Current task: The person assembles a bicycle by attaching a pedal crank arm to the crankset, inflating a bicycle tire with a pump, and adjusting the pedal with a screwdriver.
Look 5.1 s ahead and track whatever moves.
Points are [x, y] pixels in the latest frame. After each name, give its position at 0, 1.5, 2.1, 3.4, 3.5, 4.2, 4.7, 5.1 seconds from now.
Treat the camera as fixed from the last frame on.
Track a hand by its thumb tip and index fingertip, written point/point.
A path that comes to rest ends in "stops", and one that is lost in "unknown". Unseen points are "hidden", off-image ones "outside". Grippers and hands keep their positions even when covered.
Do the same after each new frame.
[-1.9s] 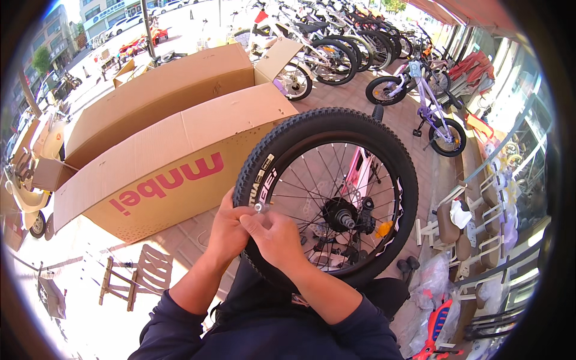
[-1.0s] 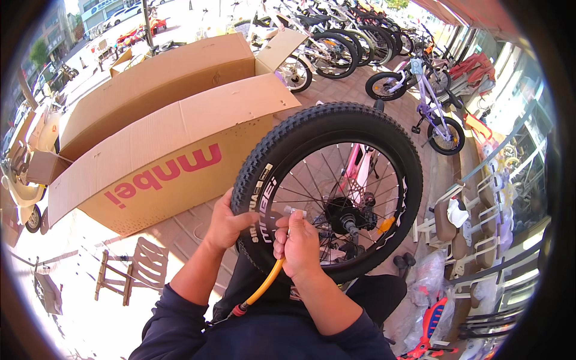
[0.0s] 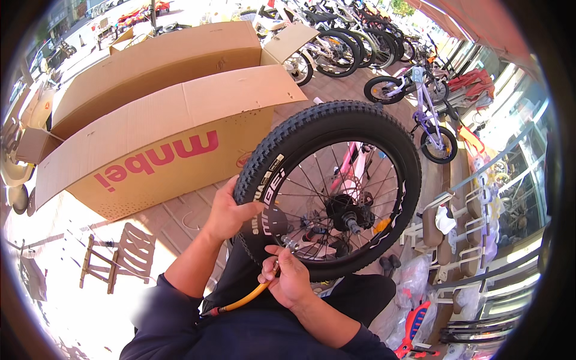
yellow air hose with metal nozzle: [256, 292] [268, 279] [270, 279] [262, 275] [261, 276] [263, 275] [269, 271] [270, 277]
left hand: [262, 206]/[261, 181] [262, 209]/[257, 182] [262, 211]/[257, 182] [237, 156]/[268, 173] [236, 156]/[268, 173] [225, 212]/[254, 204] [219, 189]/[259, 190] [221, 188]/[262, 189]
right hand: [288, 248]/[272, 246] [282, 205]/[277, 232] [275, 207]/[274, 232] [252, 227]/[256, 220] [250, 230]/[255, 223] [250, 233]/[251, 224] [287, 214]/[267, 232] [301, 208]/[282, 231]

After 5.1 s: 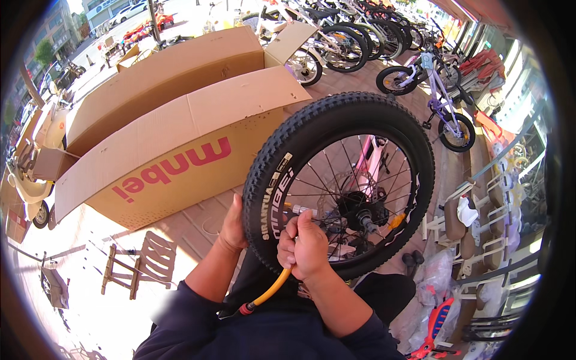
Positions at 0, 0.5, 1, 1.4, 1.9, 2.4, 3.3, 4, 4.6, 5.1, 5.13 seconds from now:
yellow air hose with metal nozzle: [281, 279] [284, 280] [291, 284] [293, 286] [286, 284] [282, 290] [276, 297] [286, 280] [303, 284] stops
left hand: [230, 193]/[273, 191] [230, 195]/[269, 189] [232, 198]/[270, 195] [231, 201]/[268, 196] [229, 198]/[266, 192] [233, 193]/[280, 194] [250, 187]/[288, 191] [246, 216]/[279, 191] [253, 221]/[284, 199] [258, 224]/[286, 204] [259, 225]/[286, 204]
right hand: [310, 209]/[293, 233] [310, 200]/[293, 230] [297, 202]/[294, 237] [281, 209]/[293, 240] [282, 210]/[289, 240] [264, 249]/[286, 235] [256, 248]/[292, 214] [340, 241]/[312, 246] [320, 212]/[310, 234] [307, 210]/[302, 237] [308, 209]/[302, 237]

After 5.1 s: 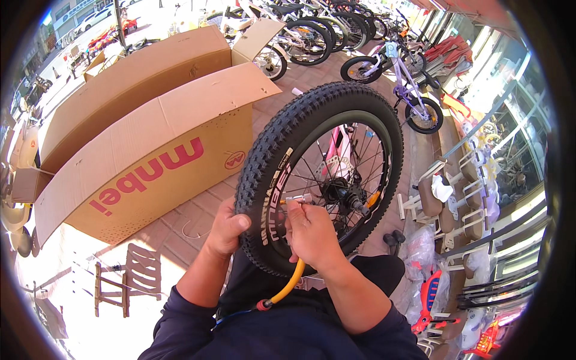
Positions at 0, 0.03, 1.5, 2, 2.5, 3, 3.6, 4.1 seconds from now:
yellow air hose with metal nozzle: [295, 275] [295, 275] [298, 284] [295, 283] [295, 285] [290, 283] [273, 301] [269, 299]
left hand: [246, 218]/[268, 196] [247, 219]/[269, 196] [254, 230]/[272, 203] [255, 232]/[274, 206] [252, 231]/[271, 207] [252, 229]/[272, 205] [239, 209]/[284, 203] [236, 215]/[271, 203]
right hand: [290, 199]/[288, 227] [291, 199]/[288, 227] [288, 211]/[293, 234] [288, 212]/[293, 236] [284, 214]/[291, 237] [282, 216]/[289, 238] [253, 257]/[288, 221] [247, 255]/[281, 230]

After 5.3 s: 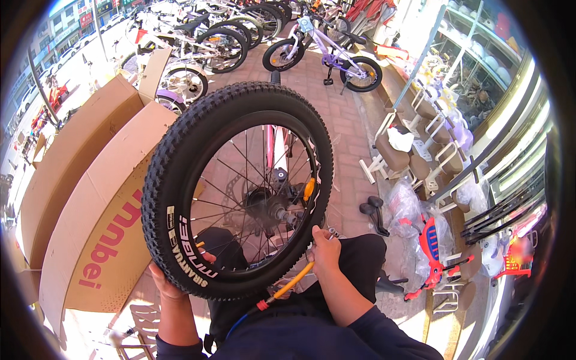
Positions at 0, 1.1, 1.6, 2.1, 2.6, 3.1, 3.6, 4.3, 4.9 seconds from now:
bicycle wheel with black knobby tire: [241, 191] [252, 206] [249, 198] [310, 218] [305, 237] [299, 246] stops
yellow air hose with metal nozzle: [295, 280] [293, 283] [297, 287] [327, 296] [294, 285] [291, 293] stops
pink and white bicycle frame: [276, 147] [279, 153] [287, 163] [282, 131] [280, 157] [287, 161] [283, 161] stops
left hand: [142, 266]/[187, 240] [278, 180]/[272, 165] [278, 179]/[279, 169] [270, 172]/[266, 160] [264, 174]/[261, 159] [273, 176]/[274, 161] [271, 172]/[271, 159] [275, 173]/[276, 160] [275, 173]/[277, 159]
right hand: [314, 226]/[315, 233] [290, 221]/[292, 226] [282, 232]/[279, 233] [335, 241]/[334, 245] [317, 246]/[313, 258] [308, 265]/[304, 271] [328, 265]/[315, 284] [287, 282]/[294, 280] [288, 281]/[293, 281]

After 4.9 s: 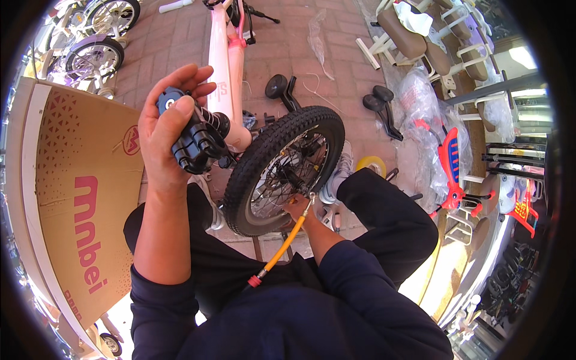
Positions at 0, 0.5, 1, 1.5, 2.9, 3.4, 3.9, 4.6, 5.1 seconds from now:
right hand: [283, 205]/[289, 202] [296, 201]/[297, 200] [298, 198]/[298, 199] [299, 197]/[299, 198] [307, 194]/[301, 196] [304, 196]/[298, 197] [297, 198]/[298, 200] stops

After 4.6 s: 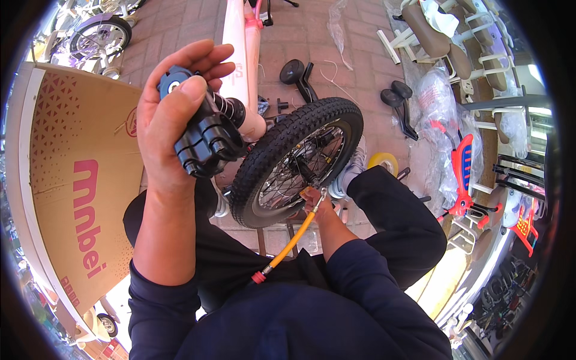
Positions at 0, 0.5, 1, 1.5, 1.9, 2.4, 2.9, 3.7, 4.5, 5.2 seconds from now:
bicycle wheel with black knobby tire: [296, 163] [296, 163] [296, 163] [296, 163] [296, 163] [296, 163] [296, 163] [296, 163] [300, 171] [316, 174]
yellow air hose with metal nozzle: [294, 238] [294, 238] [294, 238] [294, 238] [294, 238] [294, 238] [294, 238] [283, 242] hidden hidden
pink and white bicycle frame: [240, 49] [243, 49] [247, 46] [244, 45] [244, 46] [242, 46] [242, 40] [210, 12] [220, 6] [230, 9]
left hand: [191, 77]/[207, 43] [188, 80]/[206, 43] [187, 81]/[204, 44] [190, 82]/[206, 45] [192, 81]/[206, 45] [191, 81]/[207, 45] [193, 79]/[209, 45] [222, 72]/[229, 43] [227, 66]/[236, 53] [219, 65]/[233, 55]
right hand: [306, 190]/[307, 189] [305, 190]/[309, 189] [307, 188]/[310, 190] [308, 188]/[305, 192] [299, 191]/[303, 192] [311, 184]/[311, 190] [308, 184]/[307, 190] [310, 190]/[311, 190] [300, 147]/[289, 136] [320, 197]/[313, 178]

